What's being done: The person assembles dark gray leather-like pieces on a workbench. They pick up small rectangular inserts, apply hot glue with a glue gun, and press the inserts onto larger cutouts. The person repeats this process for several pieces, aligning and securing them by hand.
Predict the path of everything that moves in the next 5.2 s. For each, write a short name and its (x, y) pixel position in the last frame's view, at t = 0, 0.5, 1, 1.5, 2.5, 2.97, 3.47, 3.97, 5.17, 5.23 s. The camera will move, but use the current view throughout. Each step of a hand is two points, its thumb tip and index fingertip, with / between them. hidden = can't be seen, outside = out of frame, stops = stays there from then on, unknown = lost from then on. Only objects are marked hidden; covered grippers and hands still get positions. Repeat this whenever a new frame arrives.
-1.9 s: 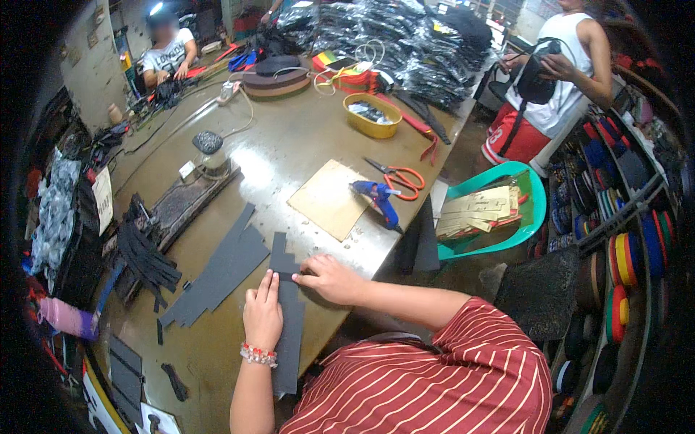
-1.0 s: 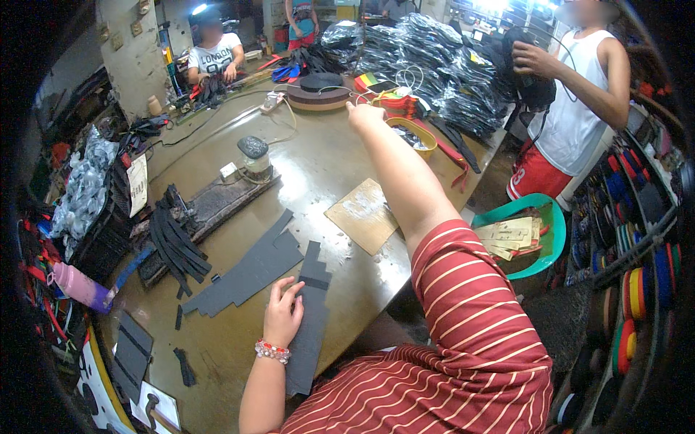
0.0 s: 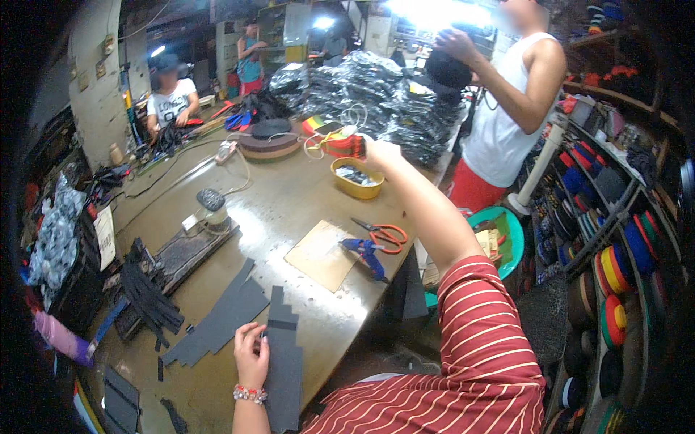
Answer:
right hand: (367, 162)/(372, 149) (458, 151)/(463, 139) (395, 151)/(402, 132) (380, 156)/(386, 135) (307, 185)/(291, 180) (293, 188)/(286, 181) (293, 191)/(287, 185) (289, 193)/(284, 191) (286, 190)/(298, 180) (285, 191)/(298, 180)

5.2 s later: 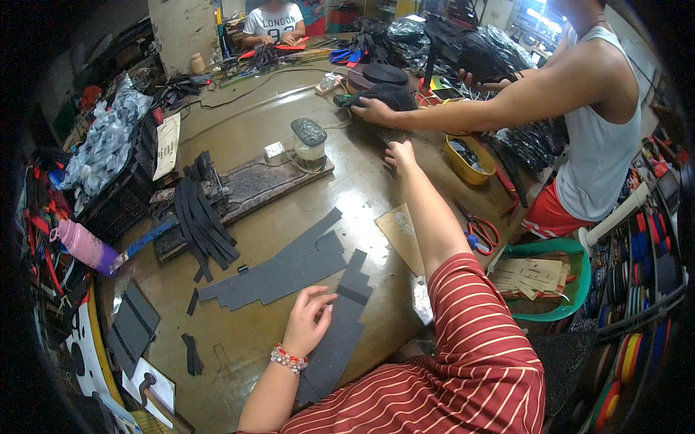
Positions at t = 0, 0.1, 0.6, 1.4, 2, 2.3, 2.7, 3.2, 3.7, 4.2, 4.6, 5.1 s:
right hand: (389, 143)/(404, 137) (388, 145)/(403, 137) (379, 152)/(379, 151) (382, 166)/(385, 164) (469, 176)/(472, 171) (461, 167)/(467, 167) (464, 166)/(463, 166) (463, 164)/(463, 166) (475, 170)/(473, 168) (400, 272)/(398, 266) (351, 304)/(349, 301) (356, 293)/(354, 288)

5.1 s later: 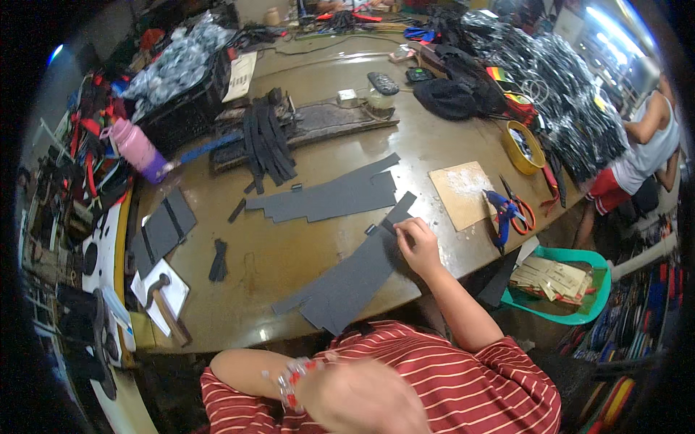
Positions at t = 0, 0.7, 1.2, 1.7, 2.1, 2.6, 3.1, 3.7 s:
blue hot glue gun: (503, 209) (503, 209) (503, 209) (503, 209) (503, 210) (462, 193) (382, 256) (366, 275)
black rectangular strip: hidden hidden hidden (200, 242) (203, 223) (317, 223) (301, 227) hidden
left hand: outside/(428, 412) (287, 262)/(290, 253) (226, 230)/(223, 222) (201, 252)/(196, 247) (201, 232)/(198, 230) (310, 230)/(309, 214) (295, 237)/(296, 221) unknown
right hand: (397, 235)/(397, 229) (408, 246)/(407, 241) (418, 238)/(416, 237) (420, 237)/(418, 236) (493, 232)/(506, 232) (460, 212)/(466, 200) (388, 277)/(400, 258) (376, 291)/(384, 269)

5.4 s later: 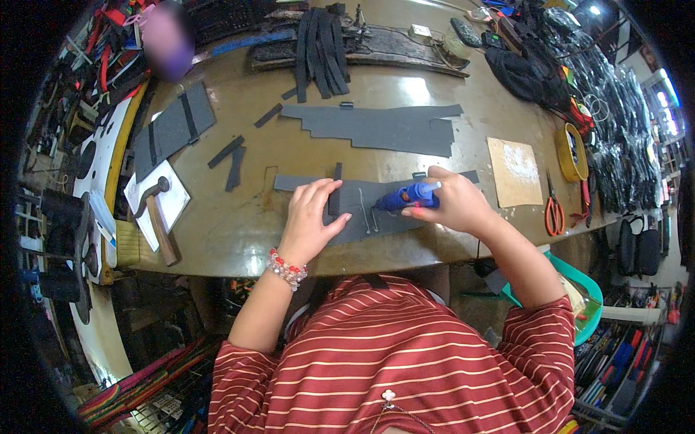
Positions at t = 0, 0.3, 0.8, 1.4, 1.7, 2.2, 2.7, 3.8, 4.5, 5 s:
blue hot glue gun: (409, 196) (396, 179) (535, 192) stops
black rectangular strip: (336, 188) (336, 186) (327, 204) (387, 211) (379, 207) (378, 199) (374, 208) (370, 212) stops
left hand: (344, 216)/(338, 182) (343, 217)/(336, 182) (334, 225)/(325, 202) (370, 213)/(370, 207) (355, 196)/(349, 194) (362, 177)/(355, 179) (359, 189)/(354, 189) (354, 194)/(342, 193) (355, 192)/(343, 191) (357, 190)/(349, 187)
right hand: (407, 217)/(432, 199) (396, 199)/(417, 183) (527, 191)/(532, 191) (398, 219)/(398, 211) (398, 218)/(398, 212) (398, 225)/(399, 217) (398, 237)/(395, 228) (395, 243)/(389, 231) stops

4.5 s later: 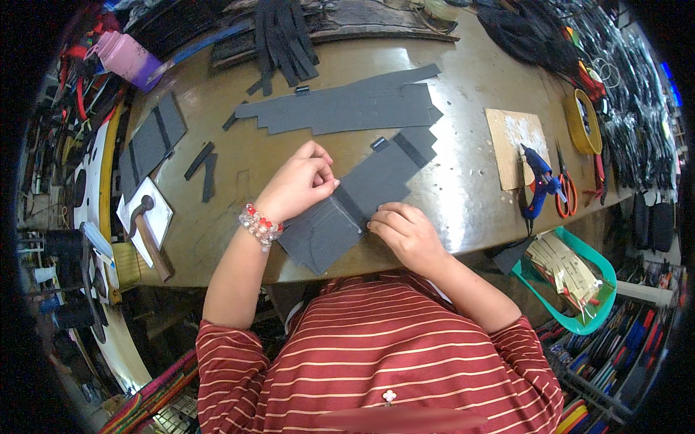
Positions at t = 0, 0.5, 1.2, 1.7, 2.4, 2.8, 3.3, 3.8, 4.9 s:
black rectangular strip: (199, 161) (199, 161) (199, 161) (249, 134) (354, 207) stops
left hand: (336, 185)/(324, 185) (338, 183)/(330, 180) (289, 150)/(287, 149) (230, 149)/(233, 143) (340, 188)/(341, 183) (335, 187)/(328, 185) stops
right hand: (383, 239)/(376, 225) (385, 237)/(376, 224) (396, 225)/(378, 217) (406, 189)/(401, 173) (390, 240)/(377, 229) (383, 238)/(371, 225) (381, 240)/(369, 227) (379, 239)/(367, 226) (387, 239)/(367, 219)

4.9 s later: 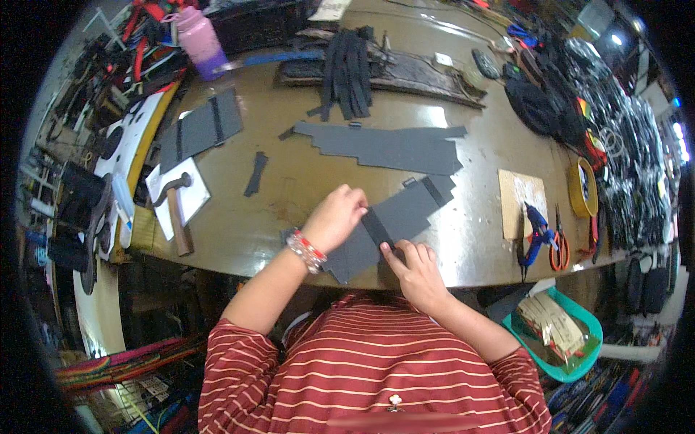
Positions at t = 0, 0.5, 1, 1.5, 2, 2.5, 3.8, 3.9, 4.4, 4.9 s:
dark gray stepped cutout: (382, 225) (264, 179) (181, 128) (204, 155) stops
dark gray stepped cutout: (384, 146) (384, 146) (355, 150) (401, 173) (393, 220) (402, 226) stops
blue hot glue gun: (538, 229) (538, 229) (538, 229) (538, 229) (538, 229) (551, 210) (465, 219) (482, 216) (539, 227) (539, 227)
short black rectangular strip: (287, 132) (287, 132) (287, 132) (287, 132) (322, 131) (427, 190) (415, 208) (417, 212) (438, 240) (429, 249)
left hand: (366, 214)/(359, 207) (254, 172)/(251, 156) (164, 147)/(162, 136) (308, 147)/(311, 136) (310, 136)/(311, 132) (411, 184)/(411, 183) (400, 206)/(411, 192) (402, 209)/(410, 197) (418, 236)/(412, 223) (402, 248)/(400, 234)
right hand: (400, 266)/(387, 245) (436, 243)/(431, 234) (389, 187)/(376, 166) (428, 220)/(421, 202) (443, 254)/(441, 243) (539, 220)/(552, 220) (456, 238)/(473, 227) (475, 232)/(488, 221) (475, 246)/(477, 239) (440, 242)/(437, 242)

